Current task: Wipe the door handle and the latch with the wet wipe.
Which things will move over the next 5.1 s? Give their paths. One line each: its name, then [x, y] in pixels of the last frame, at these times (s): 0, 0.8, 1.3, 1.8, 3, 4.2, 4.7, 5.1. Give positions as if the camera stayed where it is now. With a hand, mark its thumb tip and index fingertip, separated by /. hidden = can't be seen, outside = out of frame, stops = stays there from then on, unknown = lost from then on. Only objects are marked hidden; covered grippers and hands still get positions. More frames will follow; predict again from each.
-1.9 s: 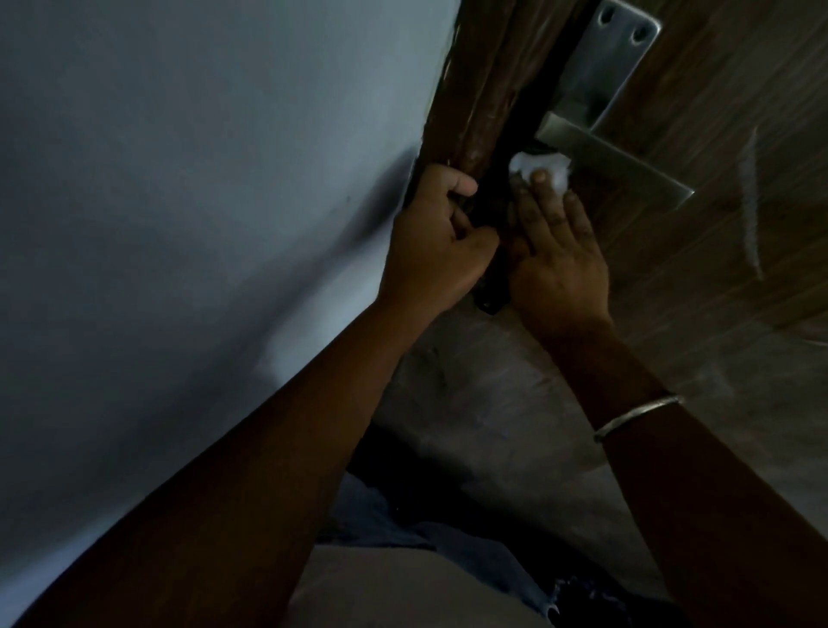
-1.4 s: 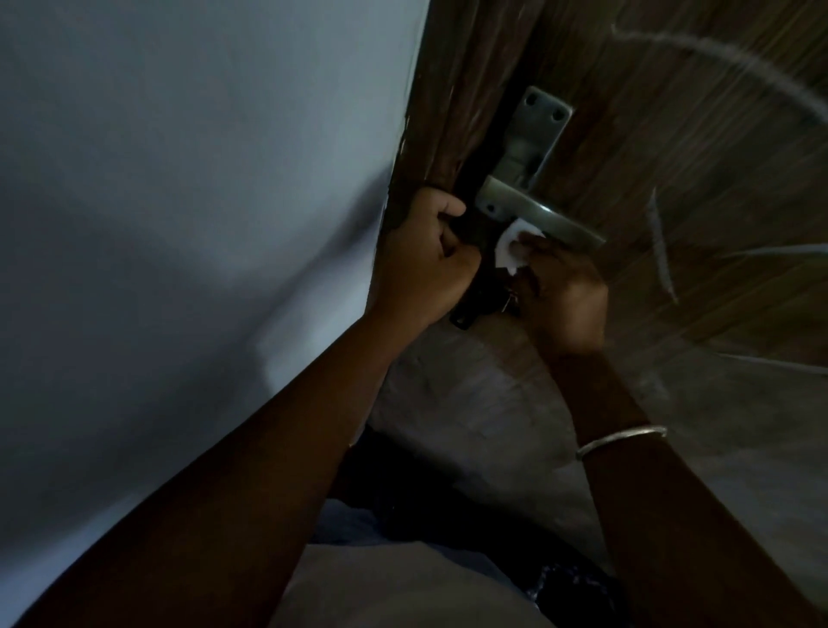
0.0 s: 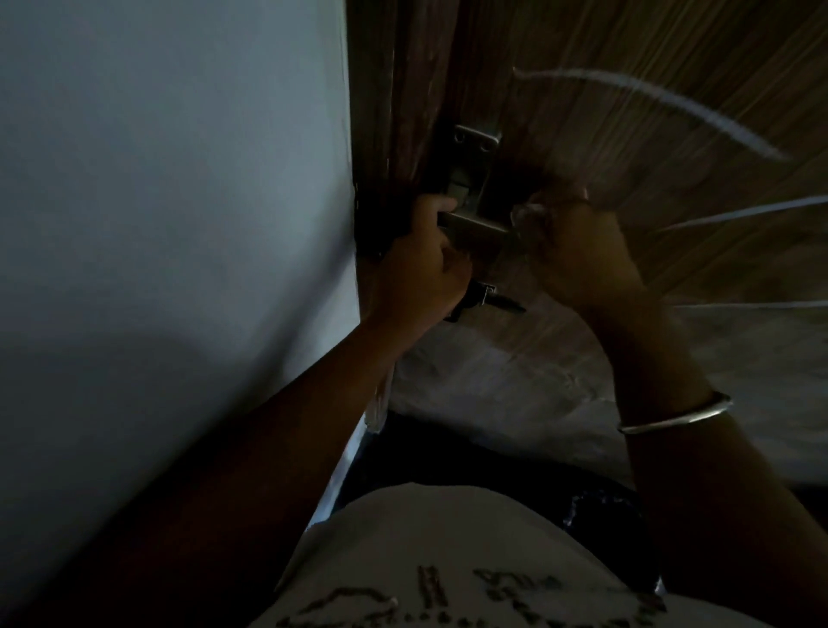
white wet wipe: [525, 219] [508, 220] [493, 213] hidden [475, 197] [470, 181] [516, 207] [512, 203]
left hand: [460, 249]/[451, 200] [450, 223]/[454, 220] [452, 224]/[458, 219] [447, 224]/[457, 219] [451, 230]/[457, 214] [464, 226]/[461, 214] [449, 239]/[452, 207] [449, 238]/[452, 207]
right hand: [523, 202]/[527, 203] [509, 206]/[516, 211] [504, 200]/[512, 201] [482, 199]/[501, 187] [472, 181]/[473, 193] [456, 189]/[478, 155] [516, 214]/[521, 186] [503, 209]/[501, 185]

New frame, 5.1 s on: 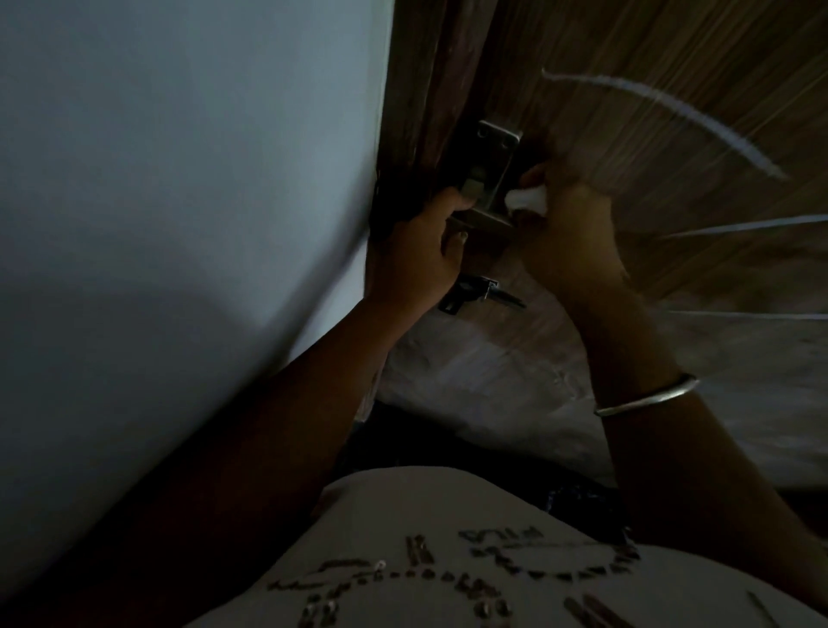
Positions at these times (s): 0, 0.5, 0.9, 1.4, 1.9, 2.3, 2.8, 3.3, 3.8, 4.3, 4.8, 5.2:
white wet wipe: [527, 201] [539, 203] [528, 120] [525, 161] [568, 227] [476, 236] [490, 203] [459, 244] [458, 257] [455, 232] [458, 236] [460, 238]
left hand: [462, 231]/[467, 200] [462, 234]/[467, 198] [462, 235]/[467, 194] [461, 240]/[467, 197] [460, 244]/[467, 193] [460, 246]/[461, 193] [457, 250]/[459, 196] [458, 254]/[462, 195] [453, 256]/[453, 204] [426, 254]/[422, 239] stops
right hand: [518, 205]/[517, 182] [535, 203]/[554, 170] [530, 135]/[538, 120] [532, 149]/[539, 150] [573, 242]/[588, 224] [457, 276]/[481, 236] [466, 217]/[500, 188] [454, 264]/[477, 221] [456, 271]/[467, 245] [452, 236]/[433, 232] [454, 241]/[433, 234] [458, 241]/[436, 237]

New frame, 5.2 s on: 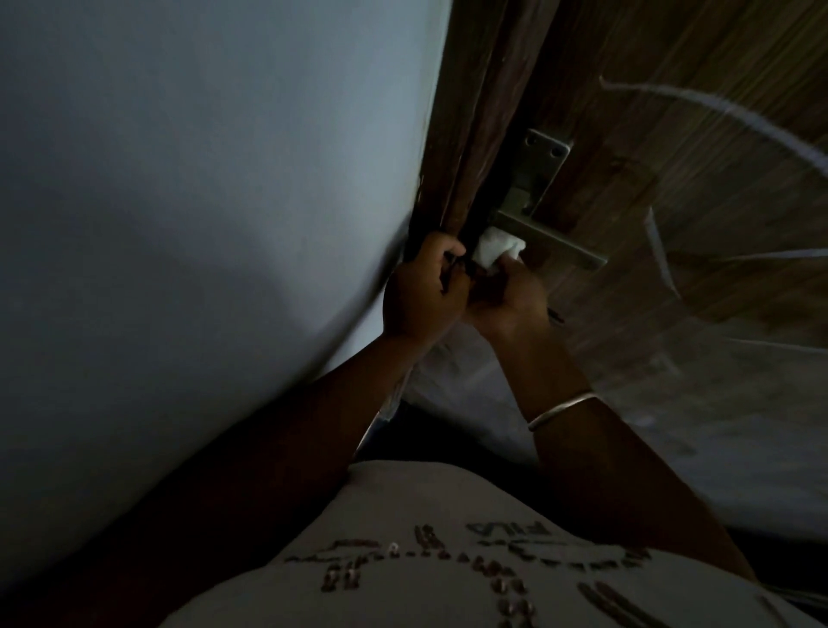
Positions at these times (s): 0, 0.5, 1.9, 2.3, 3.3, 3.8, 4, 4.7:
white wet wipe: [498, 247] [479, 230] hidden [538, 98] [509, 154] [511, 175] [522, 166] [502, 194]
right hand: [496, 251]/[474, 245] [458, 227]/[440, 235] unknown

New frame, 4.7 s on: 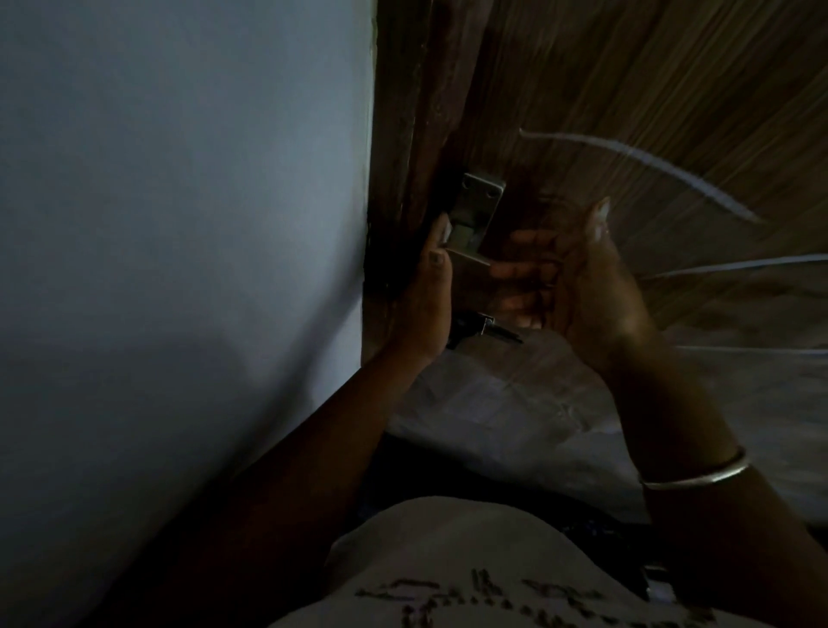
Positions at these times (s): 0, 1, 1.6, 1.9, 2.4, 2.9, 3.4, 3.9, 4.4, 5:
white wet wipe: [448, 233] [452, 274] [504, 247] [505, 242] [498, 233] [580, 217] [455, 158] [528, 224] [472, 205] [543, 196]
left hand: [449, 243]/[439, 222] [378, 262]/[442, 256] [437, 272]/[479, 255] [430, 260]/[472, 246] [418, 262]/[444, 267] [434, 253]/[445, 244] [432, 263]/[440, 247] [435, 259]/[448, 242] [446, 256]/[465, 233] [492, 260]/[511, 228]
right hand: [593, 207]/[505, 242] [599, 232]/[516, 266] [597, 253]/[528, 285] [502, 335]/[502, 303] [480, 309]/[482, 269] [586, 263]/[588, 240] [478, 185]/[470, 175] [546, 228]/[550, 195] [475, 209]/[475, 198] [547, 214]/[542, 178]

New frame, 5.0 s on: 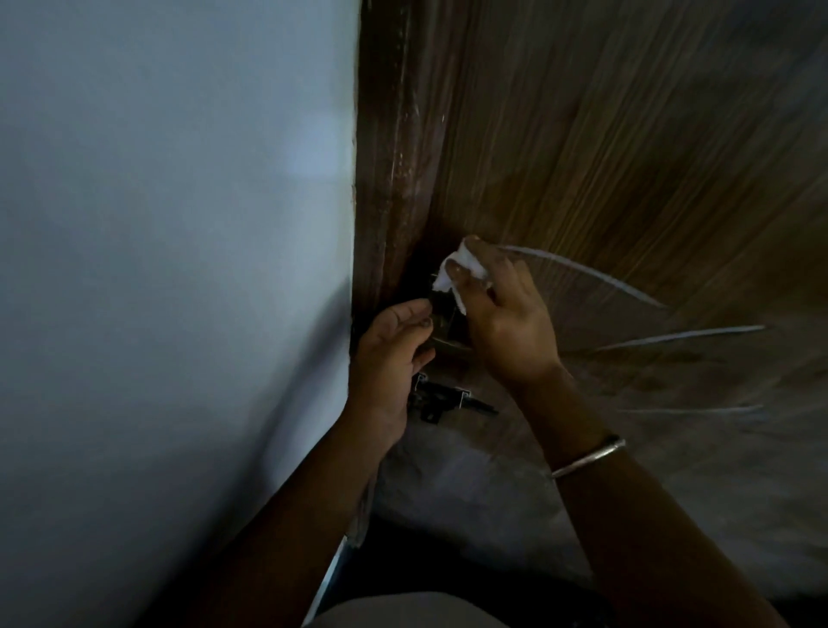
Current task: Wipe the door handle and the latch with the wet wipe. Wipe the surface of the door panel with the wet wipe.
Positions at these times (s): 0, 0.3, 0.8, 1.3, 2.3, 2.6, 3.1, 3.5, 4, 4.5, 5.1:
white wet wipe: [459, 271] [433, 265] [457, 293] [419, 309] [488, 351] [500, 382] [461, 270] [444, 250] [450, 242] [460, 226] [607, 160]
left hand: [423, 322]/[435, 296] [414, 324]/[425, 299] [414, 338]/[418, 309] [416, 350]/[418, 325] [430, 362]/[429, 326] [433, 357]/[432, 320] [448, 339]/[445, 296] [452, 310]/[447, 265] [440, 321]/[443, 262] [448, 321]/[446, 258] [458, 308]/[456, 246]
right hand: [464, 284]/[457, 258] [440, 289]/[439, 275] [469, 302]/[463, 289] [413, 337]/[410, 331] [498, 340]/[482, 349] [513, 362]/[495, 355] [466, 278]/[465, 266] [444, 301]/[436, 265] [457, 299]/[443, 240] [479, 273]/[464, 221] [597, 217]/[603, 166]

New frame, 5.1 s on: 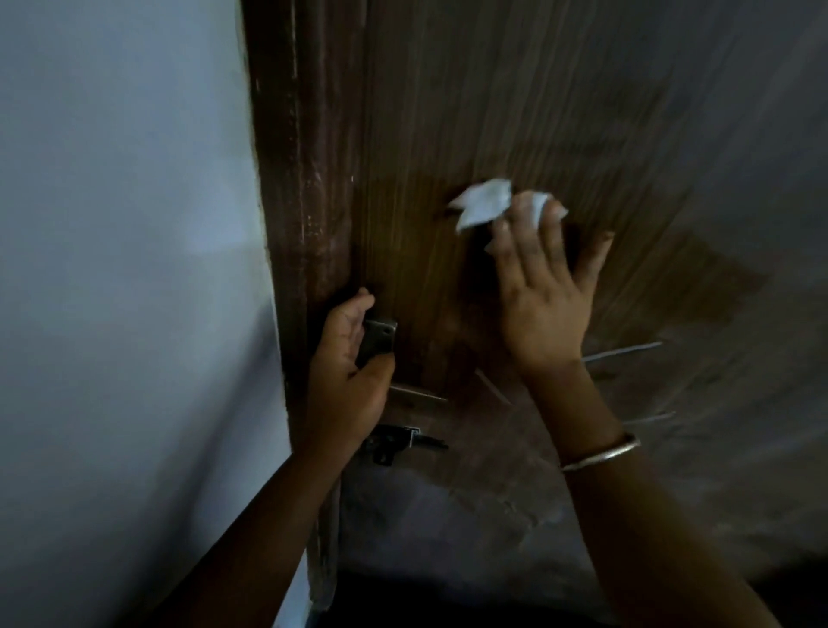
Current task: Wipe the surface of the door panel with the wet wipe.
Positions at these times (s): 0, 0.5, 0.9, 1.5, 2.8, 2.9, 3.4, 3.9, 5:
white wet wipe: [507, 207] [585, 237] [618, 249] [705, 244] [807, 413] [733, 404] [711, 426] [717, 437] [572, 316]
left hand: [389, 353]/[379, 294] [426, 339]/[422, 283] [488, 339]/[490, 278] [595, 325]/[595, 273] [687, 379]/[716, 345] [690, 392]/[720, 360] [662, 409]/[683, 384] [617, 407]/[639, 381] [515, 364]/[537, 334]
right hand: [506, 258]/[505, 212] [600, 250]/[592, 228] [649, 269]/[643, 269] [581, 278]/[682, 229] [705, 385]/[785, 396] [652, 388]/[707, 387] [625, 403]/[698, 410] [635, 412]/[715, 423] [501, 361]/[534, 315]

